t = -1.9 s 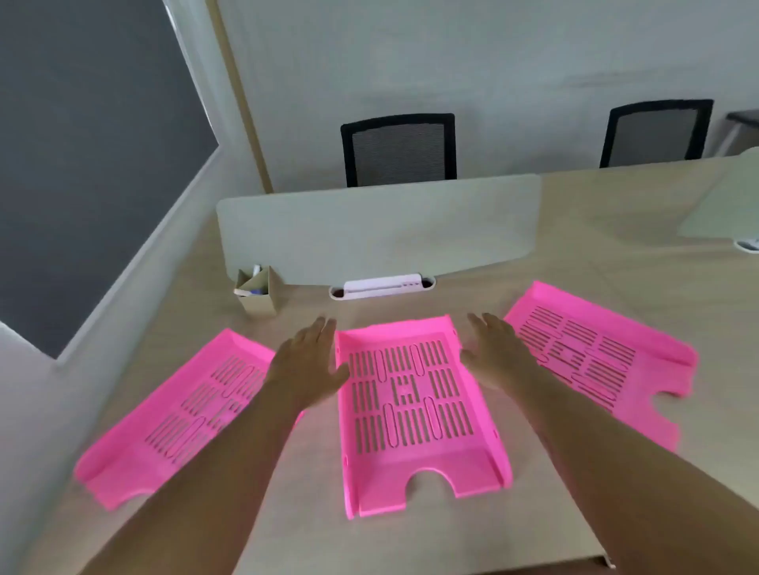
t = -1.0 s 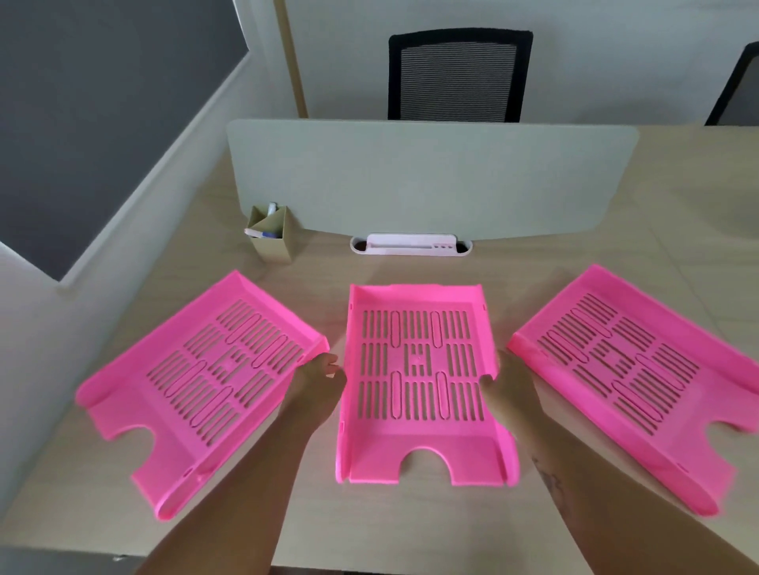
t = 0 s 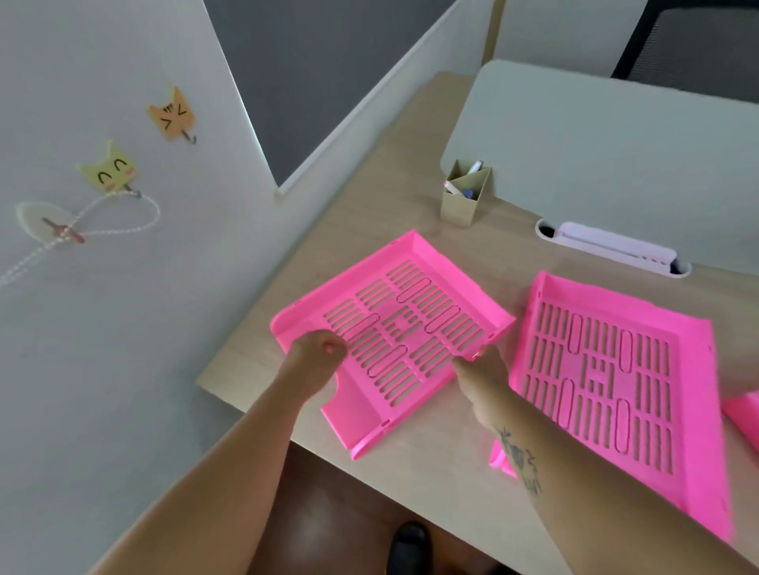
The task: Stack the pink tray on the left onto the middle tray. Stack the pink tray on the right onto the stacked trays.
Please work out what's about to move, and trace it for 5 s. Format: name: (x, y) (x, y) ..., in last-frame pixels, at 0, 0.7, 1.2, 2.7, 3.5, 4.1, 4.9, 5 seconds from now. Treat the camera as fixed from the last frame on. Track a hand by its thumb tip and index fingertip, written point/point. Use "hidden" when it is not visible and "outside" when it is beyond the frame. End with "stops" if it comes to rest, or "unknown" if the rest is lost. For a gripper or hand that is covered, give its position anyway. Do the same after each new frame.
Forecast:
pink plastic letter tray: (389, 338) (382, 302) (609, 354) (638, 390) (616, 368) (609, 358) (617, 358) (617, 358)
left hand: (341, 350)/(346, 353) (295, 283)/(300, 292) (495, 318)/(485, 340) (534, 391)/(540, 404) (542, 421)/(516, 394) (518, 409)/(502, 391) (615, 304)/(587, 272) (669, 317)/(641, 280)
right hand: (458, 363)/(463, 354) (470, 301)/(462, 295) (729, 361)/(710, 361) outside/(716, 401) (711, 477)/(704, 451) (690, 475)/(696, 454) outside outside

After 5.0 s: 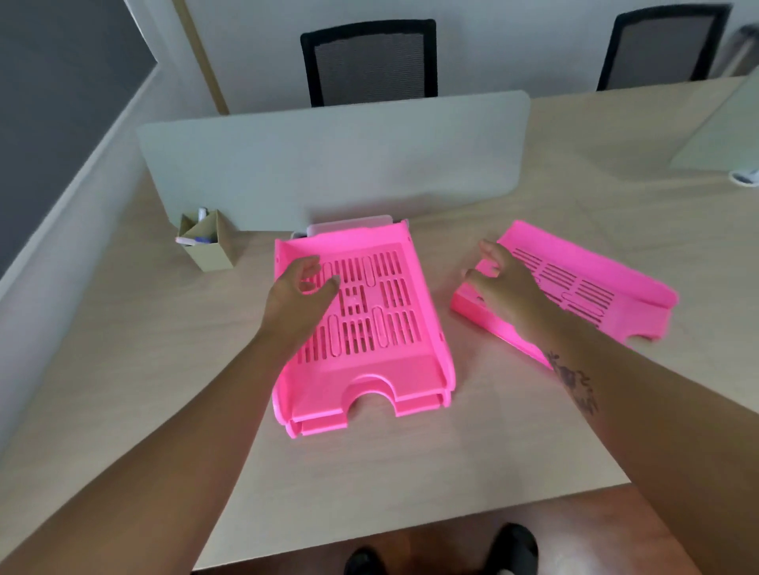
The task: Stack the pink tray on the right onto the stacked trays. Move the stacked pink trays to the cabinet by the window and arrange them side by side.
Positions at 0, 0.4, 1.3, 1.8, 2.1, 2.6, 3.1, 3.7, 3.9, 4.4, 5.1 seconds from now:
pink plastic letter tray: (359, 320) (359, 320) (359, 320) (359, 320) (359, 320) (359, 320) (359, 320) (359, 320) (359, 320) (367, 386) (359, 322)
pink plastic letter tray: (370, 405) (370, 405) (370, 405) (370, 405) (370, 405) (370, 405) (370, 405) (370, 405) (370, 405) (371, 406) (364, 357)
pink plastic letter tray: (575, 296) (575, 296) (571, 309) (564, 231) (462, 236) (354, 290) (351, 300) (352, 297) (352, 298) (350, 297) (344, 250)
left hand: (337, 275)/(319, 256) (499, 257)/(478, 233) (542, 345)/(528, 342) (491, 253)/(495, 252) (366, 261)/(388, 239) (273, 304)/(288, 276) (276, 343)/(283, 312) (281, 386)/(281, 353) (286, 379)/(283, 361) (291, 378)/(298, 372) (255, 309)/(277, 310)
right hand: (467, 272)/(481, 240) (602, 243)/(604, 216) (645, 290)/(629, 278) (642, 221)/(630, 216) (549, 229)/(542, 219) (445, 301)/(442, 294) (434, 323)/(430, 296) (434, 343)/(430, 318) (429, 344)/(429, 325) (412, 357)/(421, 343) (426, 282)/(420, 274)

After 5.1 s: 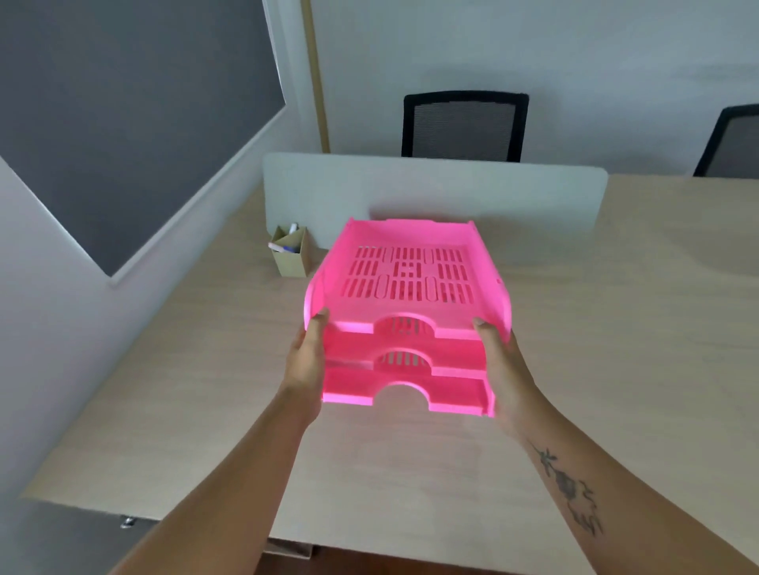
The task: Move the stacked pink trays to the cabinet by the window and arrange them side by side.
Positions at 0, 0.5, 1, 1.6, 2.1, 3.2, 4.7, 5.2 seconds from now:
pink plastic letter tray: (406, 346) (389, 340) outside hidden hidden hidden hidden hidden
pink plastic letter tray: (403, 379) (406, 381) outside hidden hidden hidden hidden hidden
pink plastic letter tray: (407, 279) (359, 247) hidden hidden hidden hidden hidden hidden
left hand: (323, 311)/(338, 317) (267, 354)/(287, 345) unknown
right hand: (474, 321)/(471, 315) (477, 278)/(454, 268) outside unknown

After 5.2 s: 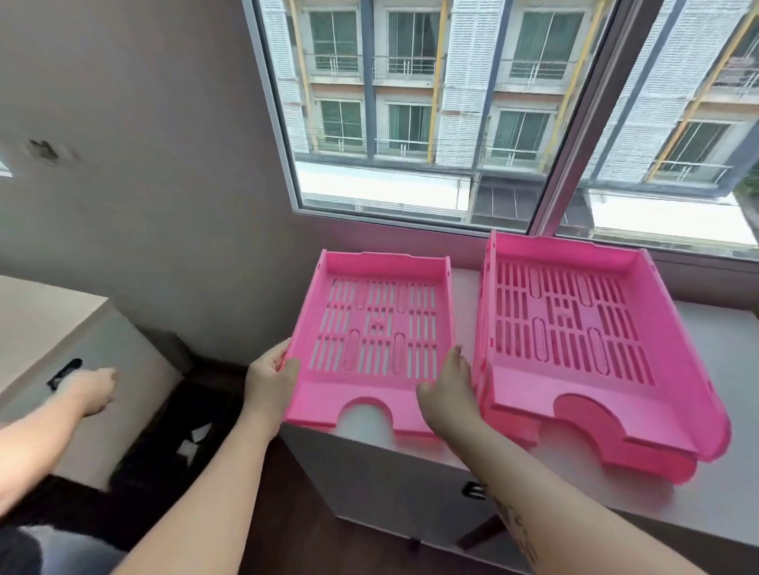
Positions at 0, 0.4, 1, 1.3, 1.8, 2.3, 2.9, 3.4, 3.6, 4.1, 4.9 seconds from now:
pink plastic letter tray: (575, 341) (575, 341) (578, 336) (625, 322) outside (732, 401) (752, 399) (724, 372) (735, 372) (729, 375) (729, 375)
pink plastic letter tray: (575, 436) (575, 436) (575, 436) (575, 436) (575, 436) (575, 436) (584, 359) (565, 341) (561, 343) (551, 343) (551, 343)
pink plastic letter tray: (375, 340) (372, 340) (372, 340) (372, 340) (372, 340) (372, 340) (372, 340) (372, 340) (372, 340) (379, 342) (405, 314)
left hand: (292, 366)/(303, 340) (330, 283)/(322, 273) (491, 330)/(494, 341) (532, 318)/(532, 336) (709, 362)/(722, 374) (658, 393)/(629, 370) (648, 434)/(608, 389) (627, 410)/(601, 371) (630, 411)/(597, 371) (482, 373)/(439, 342) (487, 349)/(461, 322)
right hand: (429, 383)/(460, 345) (446, 312)/(467, 281) (690, 370)/(677, 361) (757, 364)/(720, 353) outside outside (737, 440)/(730, 399) (703, 399)/(702, 366) (700, 386)/(711, 357) (660, 405)/(667, 358) (655, 399)/(668, 358)

